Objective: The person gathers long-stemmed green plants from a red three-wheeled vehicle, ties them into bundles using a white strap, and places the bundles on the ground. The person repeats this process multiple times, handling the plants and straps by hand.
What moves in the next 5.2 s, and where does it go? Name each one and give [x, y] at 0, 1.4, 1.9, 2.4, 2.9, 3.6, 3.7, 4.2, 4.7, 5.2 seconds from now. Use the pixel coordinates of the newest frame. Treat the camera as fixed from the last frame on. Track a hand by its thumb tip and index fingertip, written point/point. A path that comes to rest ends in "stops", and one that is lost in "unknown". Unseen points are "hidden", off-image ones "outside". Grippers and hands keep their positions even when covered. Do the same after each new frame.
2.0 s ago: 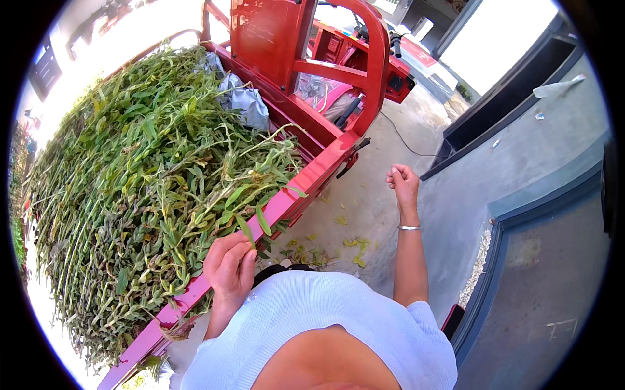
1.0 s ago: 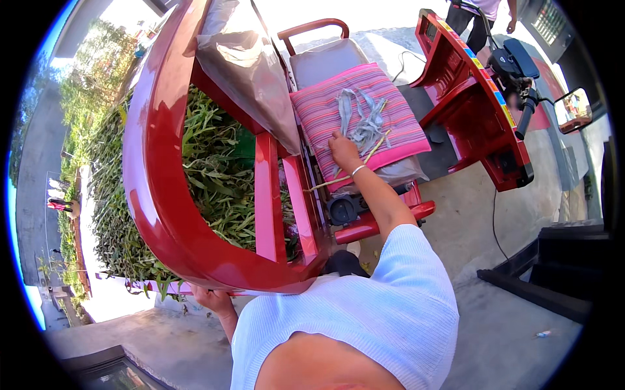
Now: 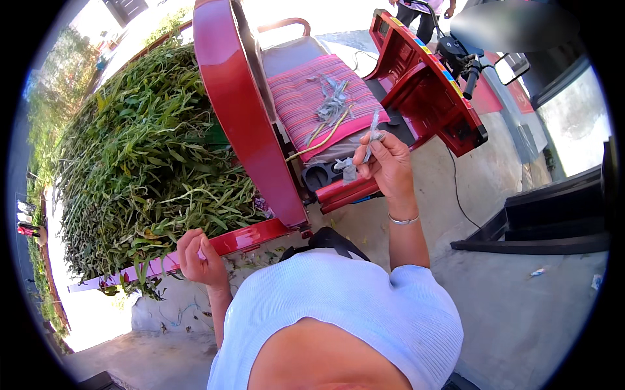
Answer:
pale gray-white strap: [363, 151] [344, 230] [294, 252] [310, 250] [317, 244] [372, 226] [364, 237] [333, 245] [345, 239] [349, 234]
left hand: [202, 235]/[200, 236] [332, 250]/[340, 260] [232, 288]/[258, 302] [229, 269]/[251, 290] [220, 282]/[249, 283] [338, 254]/[333, 237] [357, 251]/[353, 232] [311, 228]/[321, 226] [288, 242]/[297, 237] [285, 250]/[298, 240]
right hand: [375, 141]/[363, 139] [353, 214]/[341, 224] [335, 209]/[329, 223] [353, 203]/[347, 219] [370, 197]/[359, 203] [387, 214]/[375, 212] [374, 231]/[361, 227] [351, 265]/[338, 249] [407, 220]/[395, 236] [410, 215]/[412, 208]

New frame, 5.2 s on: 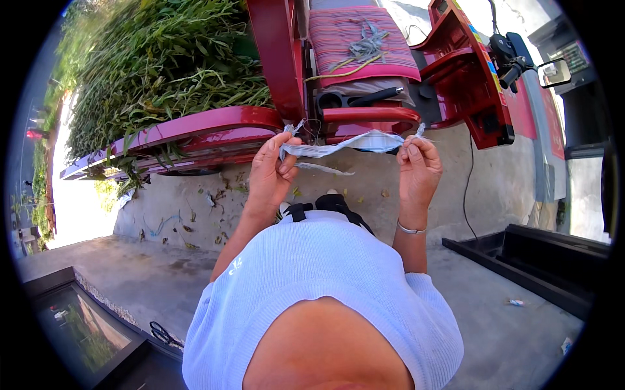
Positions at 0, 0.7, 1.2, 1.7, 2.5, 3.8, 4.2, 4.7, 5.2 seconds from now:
pale gray-white strap: [342, 146] [307, 158] [288, 166] [281, 160] [317, 162] [305, 167] [313, 164] stops
left hand: [270, 139]/[286, 133] [245, 138]/[260, 130] [237, 145]/[238, 125] [235, 142]/[238, 135] [312, 163]/[322, 153] [308, 169]/[305, 166] [305, 170]/[305, 166] [314, 165]/[299, 167] [275, 151]/[286, 171]
right hand: [412, 148]/[415, 139] [344, 164]/[344, 156] [369, 146]/[366, 130] [366, 147]/[363, 134] [314, 162]/[315, 140] [317, 177]/[314, 171] [314, 154]/[313, 165] [330, 146]/[328, 157] [327, 144]/[322, 153]

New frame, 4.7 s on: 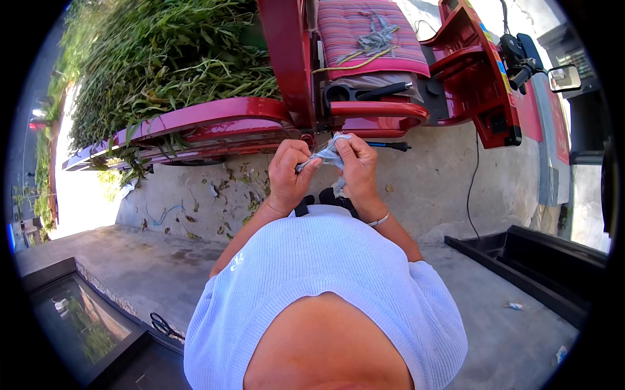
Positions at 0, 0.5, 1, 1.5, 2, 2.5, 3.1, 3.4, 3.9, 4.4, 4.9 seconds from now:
pale gray-white strap: [327, 156] [323, 159] [322, 164] [318, 167] [317, 161] [321, 168] [320, 183] [317, 180] [324, 177] [313, 172] [312, 169]
left hand: [320, 160]/[306, 161] [281, 144]/[292, 166] [312, 166]/[309, 159] [309, 163]/[309, 166] [306, 162]/[302, 163] [308, 167]/[302, 166] [315, 185]/[308, 183] [323, 180]/[317, 177] [314, 173]/[310, 173] [309, 170]/[302, 170] [307, 172]/[301, 162]
right hand: [338, 140]/[335, 151] [335, 138]/[330, 147] [324, 155]/[330, 155] [328, 144]/[330, 150] [321, 154]/[318, 153] [322, 154]/[319, 153] [317, 165]/[320, 164] [315, 165]/[317, 163] [321, 165]/[321, 165] [319, 174]/[321, 172] [315, 173]/[316, 168]

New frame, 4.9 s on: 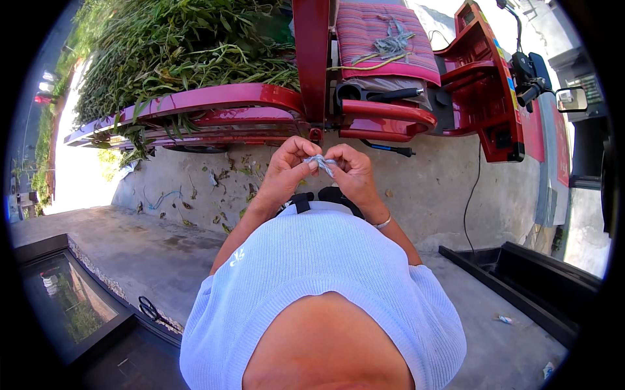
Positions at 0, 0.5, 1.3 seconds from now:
left hand: [316, 164]/[310, 154] [308, 156]/[305, 151] [311, 165]/[299, 165]
right hand: [323, 166]/[325, 161] [318, 165]/[320, 161] [333, 152]/[331, 156]

